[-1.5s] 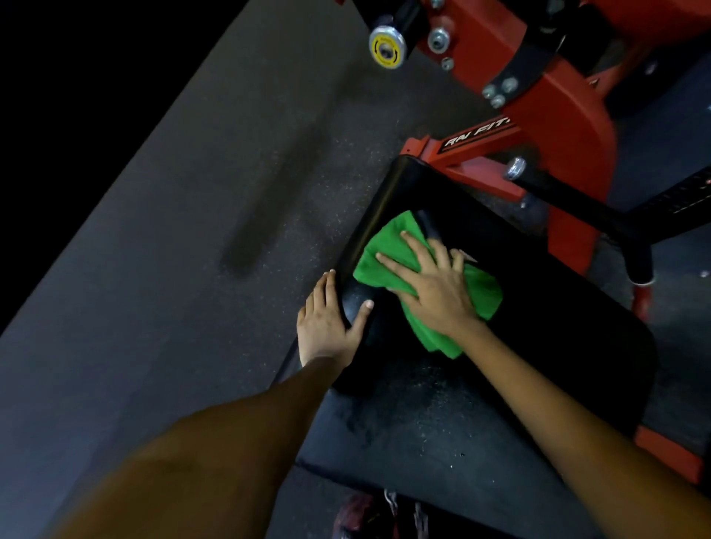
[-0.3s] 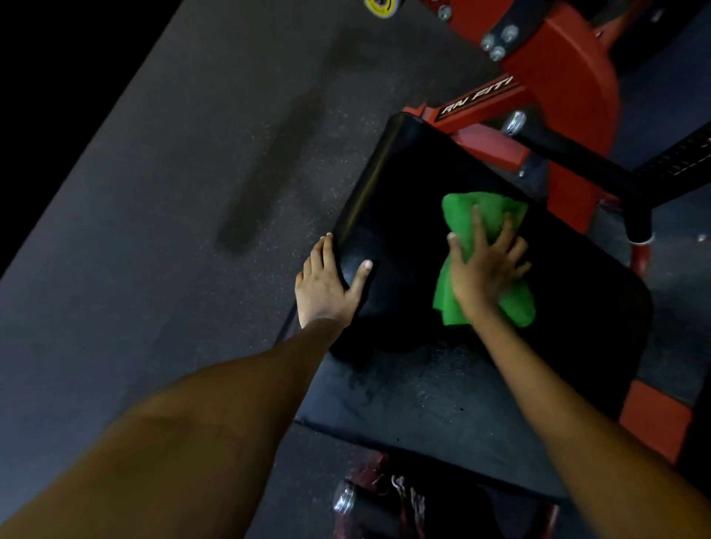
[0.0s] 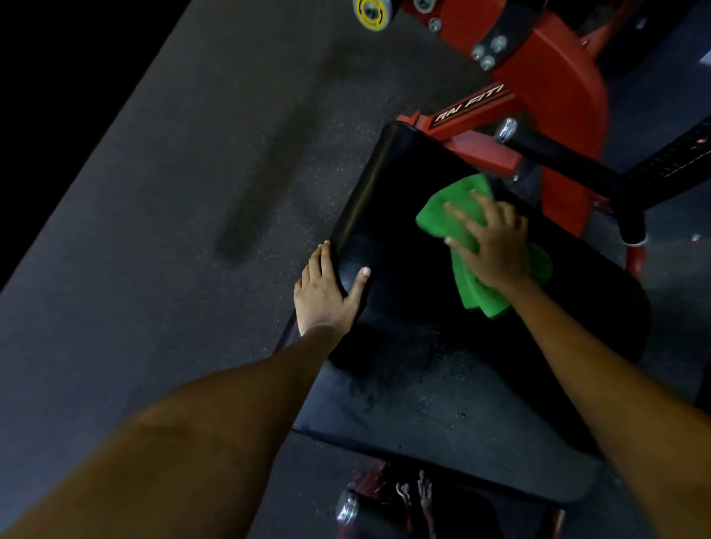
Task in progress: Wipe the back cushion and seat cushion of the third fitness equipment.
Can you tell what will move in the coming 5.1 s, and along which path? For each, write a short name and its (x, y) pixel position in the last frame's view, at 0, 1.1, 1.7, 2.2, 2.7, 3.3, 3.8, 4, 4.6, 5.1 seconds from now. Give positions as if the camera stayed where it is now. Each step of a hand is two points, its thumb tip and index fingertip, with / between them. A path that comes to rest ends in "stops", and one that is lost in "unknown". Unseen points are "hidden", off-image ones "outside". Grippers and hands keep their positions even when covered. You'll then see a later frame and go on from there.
green cleaning cloth: (481, 243) (438, 305) (360, 382) (379, 401) (411, 412) (451, 447) (503, 458) (484, 466) (525, 457) (519, 427)
left hand: (367, 267)/(324, 241) (348, 268)/(333, 244) (273, 323)/(303, 307) (262, 327)/(293, 311) (314, 344)/(304, 319) (353, 356)/(345, 324) (425, 384)/(405, 338) (421, 383)/(407, 333) (421, 381)/(407, 332) (416, 378)/(407, 333)
right hand: (447, 237)/(450, 200) (409, 288)/(425, 252) (325, 391)/(306, 354) (356, 421)/(329, 389) (373, 413)/(370, 369) (425, 456)/(403, 421) (464, 436)/(476, 398) (453, 471)/(440, 433) (496, 439)/(494, 399) (492, 397)/(508, 362)

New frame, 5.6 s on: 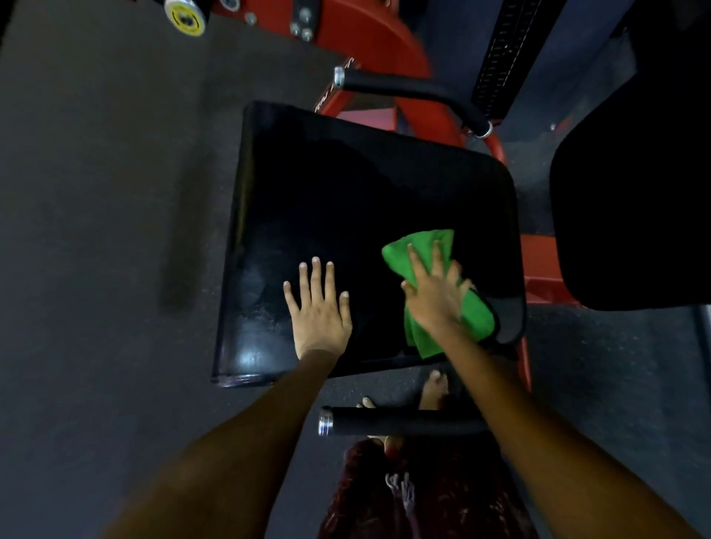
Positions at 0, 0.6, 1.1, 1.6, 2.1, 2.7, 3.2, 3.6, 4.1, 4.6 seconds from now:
green cleaning cloth: (437, 289) (439, 298) (456, 269) (448, 222) (432, 189) (363, 166) (339, 150) (348, 144) (401, 162) (425, 177)
left hand: (342, 291)/(324, 266) (350, 210)/(335, 184) (354, 210)/(334, 192) (352, 214)/(333, 198) (353, 216)/(336, 197) (353, 222)/(336, 199) (352, 221)/(337, 197) stops
right hand: (403, 281)/(410, 242) (418, 306)/(397, 266) (433, 271)/(424, 232) (427, 216)/(424, 181) (412, 175)/(418, 150) (338, 166)/(328, 136) (318, 155)/(296, 129) (326, 145)/(311, 119) (377, 158)/(381, 131) (399, 177)/(395, 154)

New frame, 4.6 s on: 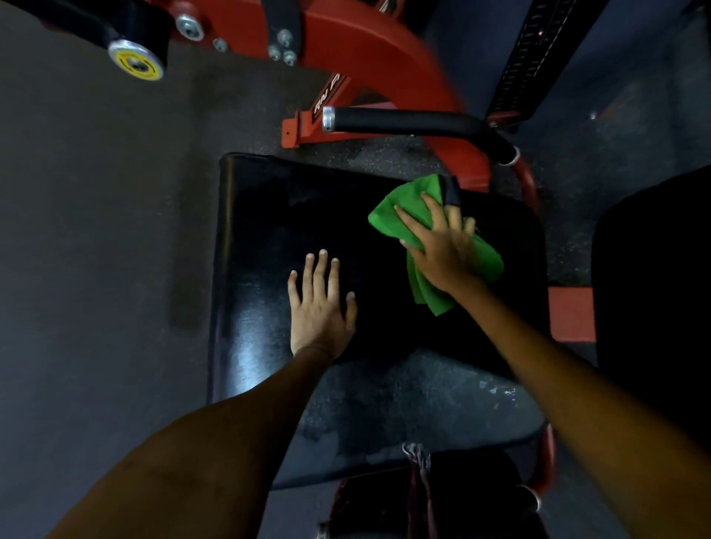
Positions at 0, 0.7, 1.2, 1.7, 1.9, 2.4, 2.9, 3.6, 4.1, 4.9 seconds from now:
green cleaning cloth: (435, 240) (489, 265) (457, 326) (471, 370) (480, 383) (444, 425) (470, 443) (517, 407) (519, 384) (508, 284)
left hand: (348, 293)/(328, 264) (350, 291)/(327, 262) (351, 292)/(328, 260) (348, 291)/(331, 258) (348, 291)/(330, 257) (394, 346)/(381, 323) (434, 376)/(419, 354) (459, 337)/(453, 297) (458, 337)/(443, 293) (457, 335)/(445, 291)
right hand: (404, 241)/(399, 209) (464, 250)/(477, 220) (428, 325)/(425, 287) (443, 369)/(441, 330) (454, 363)/(481, 335) (408, 411)/(431, 378) (437, 425)/(456, 389) (486, 379)/(510, 350) (492, 371)/(503, 338) (484, 271)/(498, 240)

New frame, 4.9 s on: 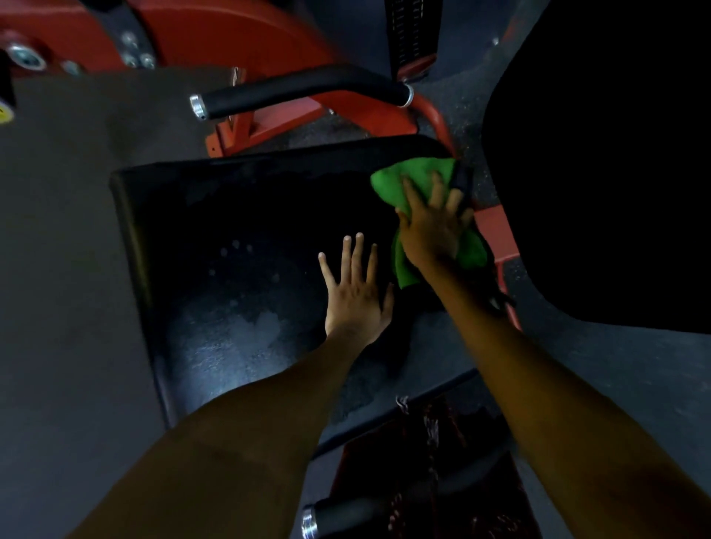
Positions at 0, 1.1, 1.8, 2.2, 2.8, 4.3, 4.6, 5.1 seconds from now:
green cleaning cloth: (429, 217) (376, 187) (336, 301) (293, 350) (271, 315) (232, 212) (255, 312) (290, 407)
left hand: (391, 280)/(370, 242) (392, 282)/(370, 257) (234, 337)/(229, 321) (194, 349)/(179, 333) (186, 344)/(166, 321) (210, 336)/(175, 321) (198, 339)/(173, 320) (183, 342)/(170, 318)
right hand: (401, 211)/(405, 177) (352, 194)/(337, 160) (314, 308)/(291, 272) (273, 368)/(235, 344) (262, 336)/(222, 324) (202, 215)/(194, 180) (236, 329)/(207, 297) (258, 417)/(249, 373)

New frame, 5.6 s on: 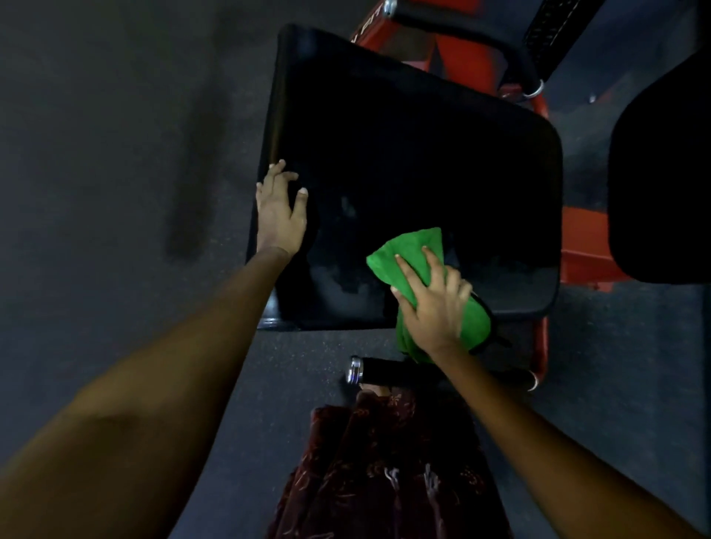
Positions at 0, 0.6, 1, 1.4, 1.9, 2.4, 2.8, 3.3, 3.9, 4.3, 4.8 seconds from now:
green cleaning cloth: (428, 293) (354, 291) (297, 269) (293, 246) (283, 211) (284, 155) (293, 122) (303, 75) (322, 54) (353, 61) (407, 90)
left hand: (298, 190)/(295, 179) (291, 301)/(260, 283) (290, 307)/(241, 285) (338, 314)/(247, 283) (321, 271)/(235, 274) (304, 221)/(243, 220) (312, 174)/(253, 168) (325, 127)/(255, 118) (331, 95)/(271, 54) (326, 104)/(284, 27) (369, 54)/(354, 39)
right hand: (395, 285)/(401, 256) (330, 304)/(309, 265) (273, 278)/(237, 258) (268, 265)/(234, 248) (245, 235)/(255, 222) (238, 180)/(257, 168) (260, 147)/(262, 129) (270, 94)/(263, 77) (285, 51)/(286, 20) (314, 35)/(337, 33) (374, 70)/(393, 79)

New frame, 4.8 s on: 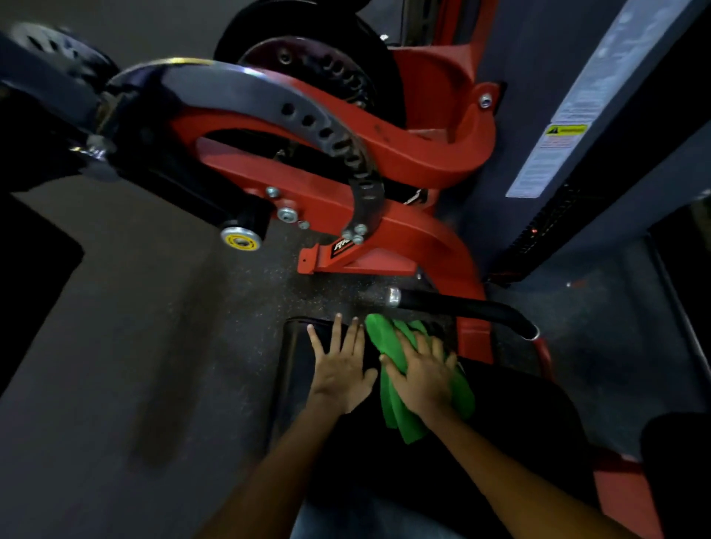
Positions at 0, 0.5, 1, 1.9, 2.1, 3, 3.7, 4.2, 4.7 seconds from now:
green cleaning cloth: (417, 373) (488, 384) (529, 407) outside outside hidden hidden hidden hidden
left hand: (380, 365)/(361, 323) (434, 383)/(415, 335) (487, 402)/(471, 352) outside outside unknown
right hand: (383, 359)/(399, 350) (457, 360)/(470, 354) (504, 388)/(513, 368) outside outside unknown

